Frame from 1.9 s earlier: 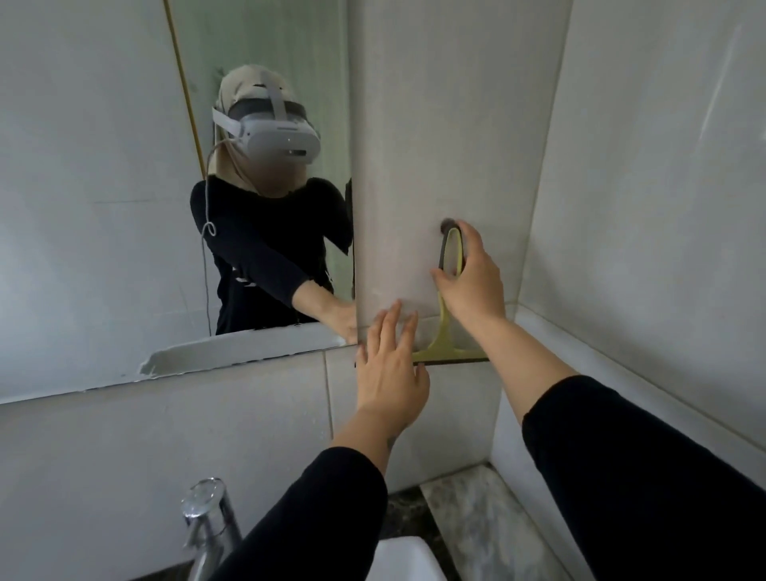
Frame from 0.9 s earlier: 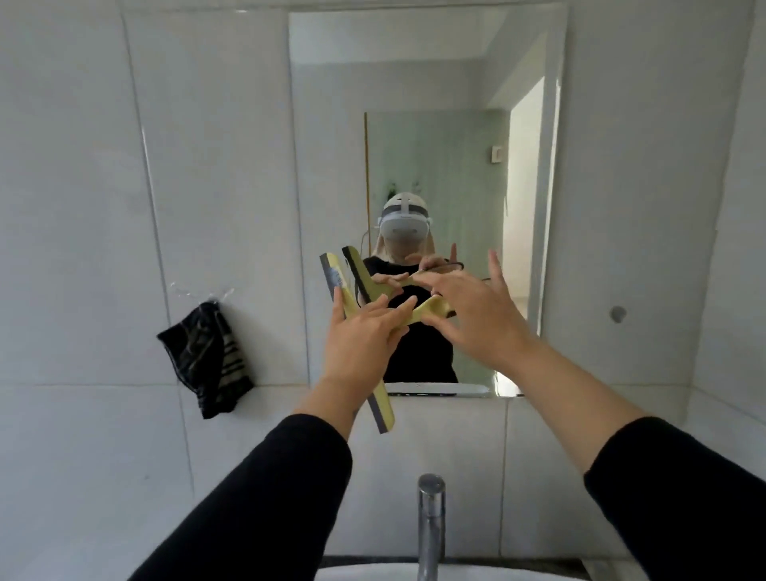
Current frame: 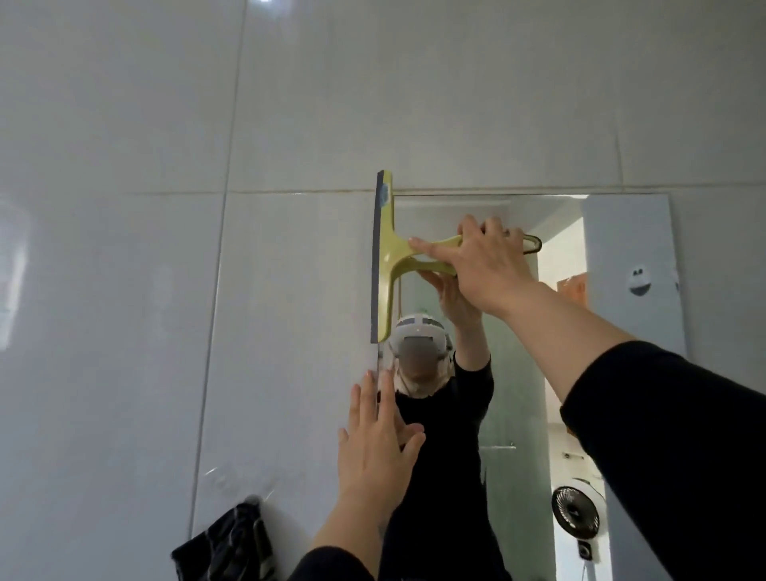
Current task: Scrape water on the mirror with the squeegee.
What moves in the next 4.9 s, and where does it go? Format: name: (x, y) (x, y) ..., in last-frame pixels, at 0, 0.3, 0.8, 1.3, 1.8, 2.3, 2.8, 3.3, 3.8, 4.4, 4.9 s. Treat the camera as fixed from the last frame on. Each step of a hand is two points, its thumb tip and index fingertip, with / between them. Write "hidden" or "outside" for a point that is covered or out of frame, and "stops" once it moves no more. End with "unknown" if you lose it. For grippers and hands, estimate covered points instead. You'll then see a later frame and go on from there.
yellow-green squeegee: (409, 254) (414, 255) (478, 257) (575, 253) (626, 263) (646, 306) (584, 348) (464, 366) (459, 373) (520, 367) (622, 374)
left hand: (422, 422)/(384, 364) (427, 432)/(382, 368) (425, 432)/(380, 365) (466, 425)/(410, 368) (466, 427)/(408, 368) (466, 435)/(409, 369) (456, 430)/(404, 370) (397, 456)/(338, 397) (413, 471)/(351, 407) (480, 479)/(405, 416) (490, 482)/(414, 419)
right hand: (437, 255)/(409, 229) (446, 260)/(412, 230) (509, 260)/(477, 229) (624, 268)/(575, 229) (658, 305)/(634, 247) (640, 341)/(654, 295) (563, 370)/(596, 343) (443, 404)/(473, 357) (501, 409)/(460, 353) (565, 381)/(515, 339) (679, 405)/(621, 352)

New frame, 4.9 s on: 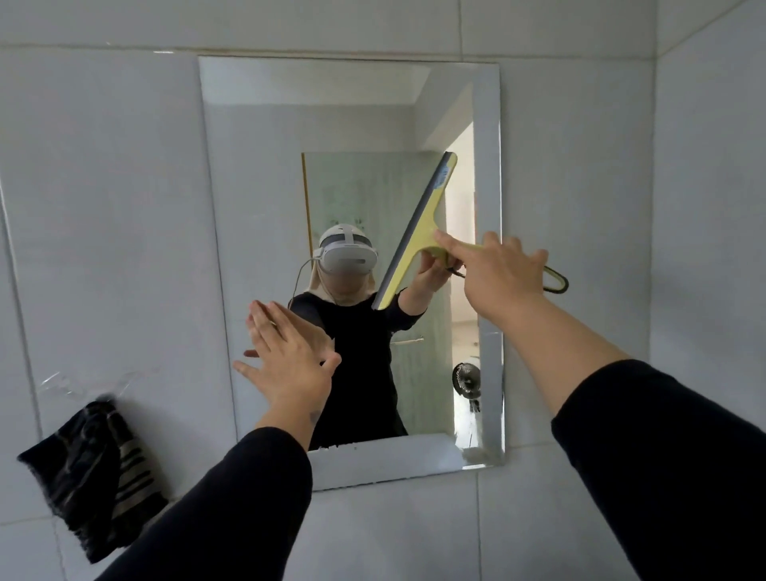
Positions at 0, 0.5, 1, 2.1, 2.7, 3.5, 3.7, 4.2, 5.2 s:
yellow-green squeegee: (434, 237) (468, 265) (438, 284) (292, 327) (381, 338) (488, 373) (483, 402) (403, 411) (308, 428)
left hand: (339, 348)/(261, 302) (340, 351)/(263, 304) (330, 351)/(261, 301) (261, 401)/(183, 347) (307, 404)/(262, 343) (305, 412)/(260, 347) (300, 411)/(262, 348) (283, 355)/(258, 326) (265, 355)/(262, 292)
right hand: (479, 261)/(440, 220) (475, 313)/(474, 257) (407, 310)/(445, 287) (311, 370)/(289, 317) (428, 362)/(379, 323) (502, 427)/(491, 364) (473, 446)/(495, 391) (381, 460)/(412, 404) (342, 466)/(304, 413)

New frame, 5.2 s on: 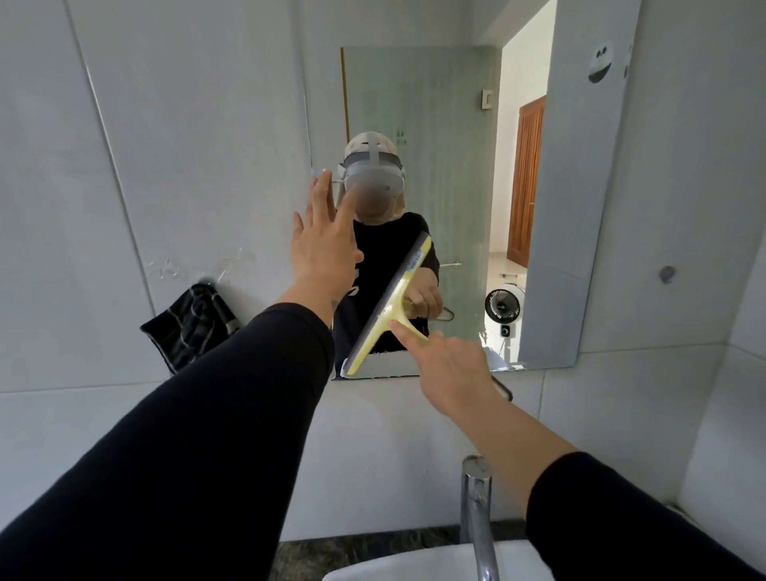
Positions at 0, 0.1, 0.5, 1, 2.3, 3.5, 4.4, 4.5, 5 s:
yellow-green squeegee: (399, 317) (403, 318) (434, 316) (477, 305) (578, 309) (634, 381) (721, 368) (720, 360) (690, 360)
left hand: (353, 247)/(352, 180) (352, 248)/(353, 180) (352, 247)/(354, 180) (395, 279)/(399, 221) (461, 289)/(471, 228) (553, 351)/(557, 298) (611, 376)/(621, 371) (616, 380)/(628, 376) (616, 398)/(615, 381)
right hand: (432, 352)/(395, 303) (438, 347)/(396, 305) (462, 329)/(417, 299) (499, 320)/(453, 291) (602, 331)/(546, 294) (684, 390)/(645, 373) (705, 291)/(743, 246) (684, 289)/(705, 257) (655, 312)/(671, 278)

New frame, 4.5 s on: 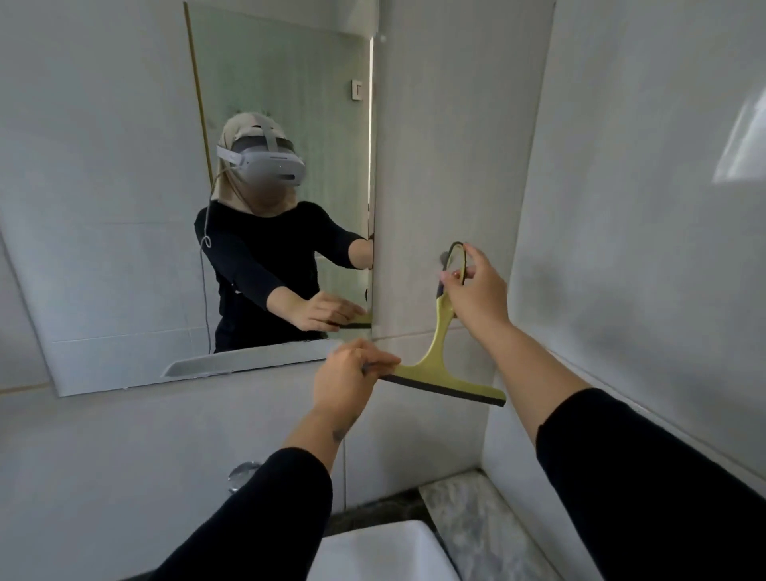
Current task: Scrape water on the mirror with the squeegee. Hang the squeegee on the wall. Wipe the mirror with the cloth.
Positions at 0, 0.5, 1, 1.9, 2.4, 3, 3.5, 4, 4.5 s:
yellow-green squeegee: (439, 338) (443, 342) (443, 340) (431, 314) stops
left hand: (389, 364)/(399, 359) (407, 380)/(409, 364) (388, 374)/(386, 356) outside outside outside outside outside outside
right hand: (442, 272)/(463, 242) (438, 296)/(451, 263) (436, 338)/(439, 305) outside outside outside outside outside outside

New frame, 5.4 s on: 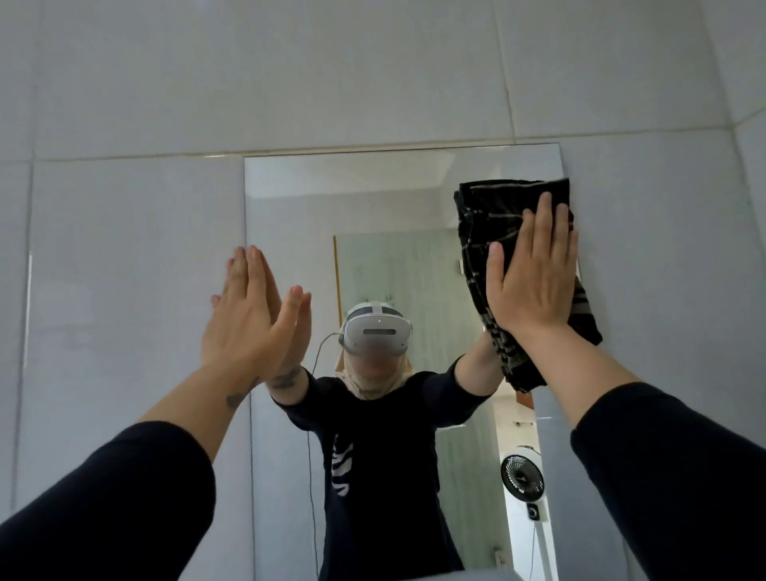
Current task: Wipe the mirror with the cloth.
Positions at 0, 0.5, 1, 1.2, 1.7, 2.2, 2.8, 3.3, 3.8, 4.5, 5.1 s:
dark striped cloth: (522, 276) (324, 269) (361, 315) (446, 329) (560, 401) (414, 395) (339, 523) (521, 502) outside outside outside
left hand: (295, 285)/(246, 244) (232, 336)/(200, 294) (276, 391)/(244, 347) (291, 389)/(246, 350) (314, 394)/(248, 350) (276, 389)/(249, 355) (256, 512)/(234, 456) (287, 533)/(257, 475) (287, 533)/(257, 479) outside outside
right hand: (497, 242)/(535, 211) (271, 278)/(291, 226) (328, 322)/(331, 274) (416, 317)/(423, 272) (532, 369)/(553, 329) (378, 392)/(389, 340) (300, 537)/(292, 475) (485, 489)/(492, 437) (524, 575)/(542, 521) outside outside/(464, 577)

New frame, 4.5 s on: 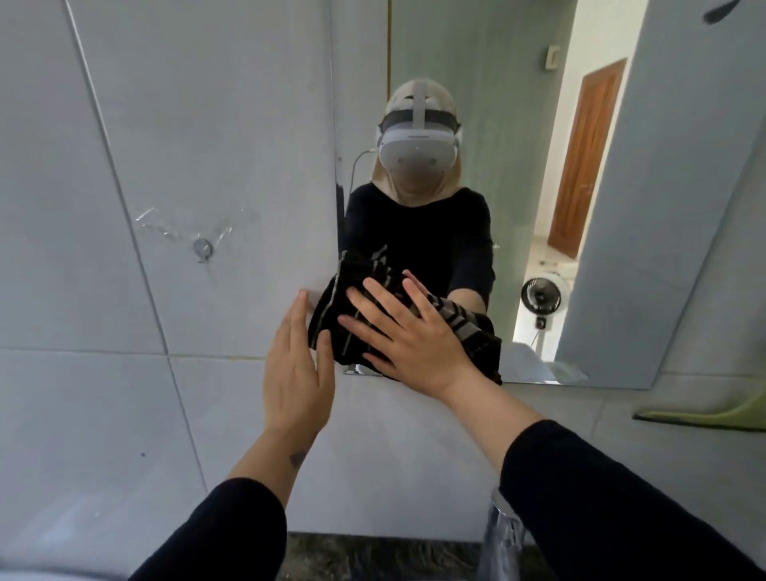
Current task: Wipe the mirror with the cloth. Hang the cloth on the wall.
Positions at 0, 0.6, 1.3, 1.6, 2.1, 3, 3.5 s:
dark striped cloth: (397, 326) (539, 340) (651, 318) (617, 287) (487, 290) (181, 253) (217, 315)
left hand: (324, 332)/(304, 292) (409, 380)/(398, 323) (576, 332)/(588, 278) (594, 249)/(602, 195) (470, 215)/(457, 179) (92, 219)/(123, 183) (165, 304)/(173, 262)
right hand: (368, 344)/(347, 303) (511, 352)/(519, 310) (634, 308)/(661, 257) (588, 289)/(570, 239) (487, 254)/(482, 232) (166, 184)/(159, 155) (229, 274)/(200, 236)

